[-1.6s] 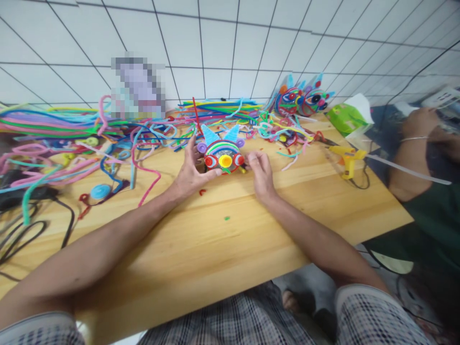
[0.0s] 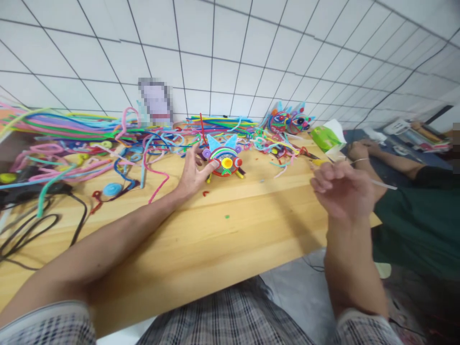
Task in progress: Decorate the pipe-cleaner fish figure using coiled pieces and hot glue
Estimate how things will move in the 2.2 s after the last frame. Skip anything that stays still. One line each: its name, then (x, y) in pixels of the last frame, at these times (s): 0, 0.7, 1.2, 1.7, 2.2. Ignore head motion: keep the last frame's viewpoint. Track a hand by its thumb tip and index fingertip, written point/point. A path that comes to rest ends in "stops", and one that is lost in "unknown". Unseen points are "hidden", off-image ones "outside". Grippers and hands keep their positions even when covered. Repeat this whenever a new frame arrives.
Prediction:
left hand: (217, 163)/(202, 143) (271, 227)/(237, 240) (197, 181)/(168, 203) (237, 202)/(199, 230) (202, 141)/(197, 148)
right hand: (338, 167)/(339, 179) (236, 279)/(222, 255) (274, 195)/(272, 195) (235, 170)/(228, 173) (349, 128)/(356, 127)

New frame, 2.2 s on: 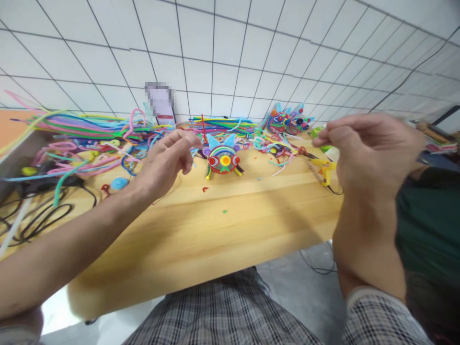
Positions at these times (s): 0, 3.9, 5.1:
left hand: (199, 137)/(196, 145) (247, 220)/(246, 228) (241, 225)/(237, 230)
right hand: (329, 125)/(333, 123) (225, 198)/(225, 210) (281, 149)/(278, 151)

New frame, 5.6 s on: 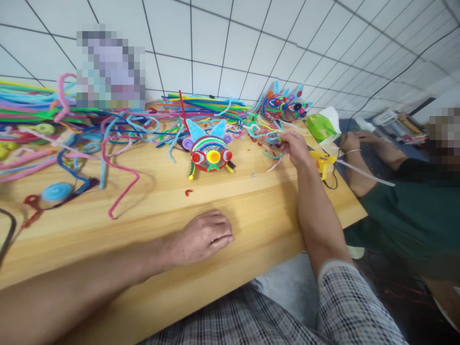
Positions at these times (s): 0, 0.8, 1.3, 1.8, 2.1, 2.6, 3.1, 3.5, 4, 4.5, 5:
small lilac pipe-cleaner coil: hidden hidden hidden (287, 135) (288, 128) (317, 98) (258, 146) (246, 160) stops
small light-blue pipe-cleaner fin with pink dot: (272, 140) (258, 158) stops
left hand: (235, 238)/(230, 242) (235, 237)/(229, 241) (235, 237)/(230, 242) (235, 237)/(229, 241) (235, 237)/(229, 242) (234, 238)/(229, 242) (236, 239)/(230, 241) (236, 241)/(224, 244) (232, 235)/(210, 243) (156, 180)/(153, 189) (124, 159)/(124, 162)
right hand: (279, 134)/(281, 139) (276, 146)/(274, 146) (275, 146)/(273, 147) (288, 130)/(289, 135) (284, 131)/(287, 128) (311, 101)/(313, 100) (257, 149)/(254, 148) (245, 163)/(242, 163) stops

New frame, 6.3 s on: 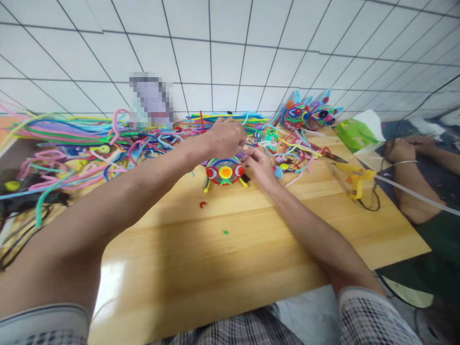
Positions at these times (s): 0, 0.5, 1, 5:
right hand: (241, 156)/(244, 157) (239, 153)/(242, 157) (239, 153)/(243, 157) (225, 315)/(238, 326)

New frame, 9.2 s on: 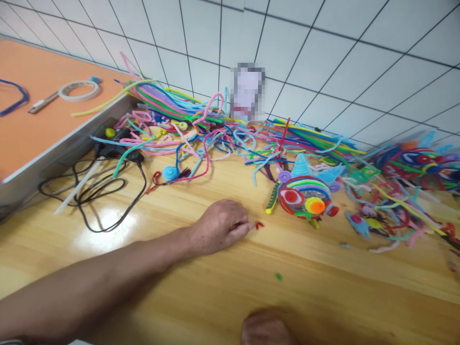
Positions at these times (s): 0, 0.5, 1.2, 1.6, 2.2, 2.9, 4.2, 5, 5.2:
left hand: (254, 224)/(239, 233) (253, 223)/(239, 233) (253, 223)/(238, 230) (253, 223)/(238, 229) (256, 227)/(239, 230) (201, 157)/(202, 163) (181, 151)/(176, 148) (180, 153)/(178, 152) (185, 152)/(178, 152)

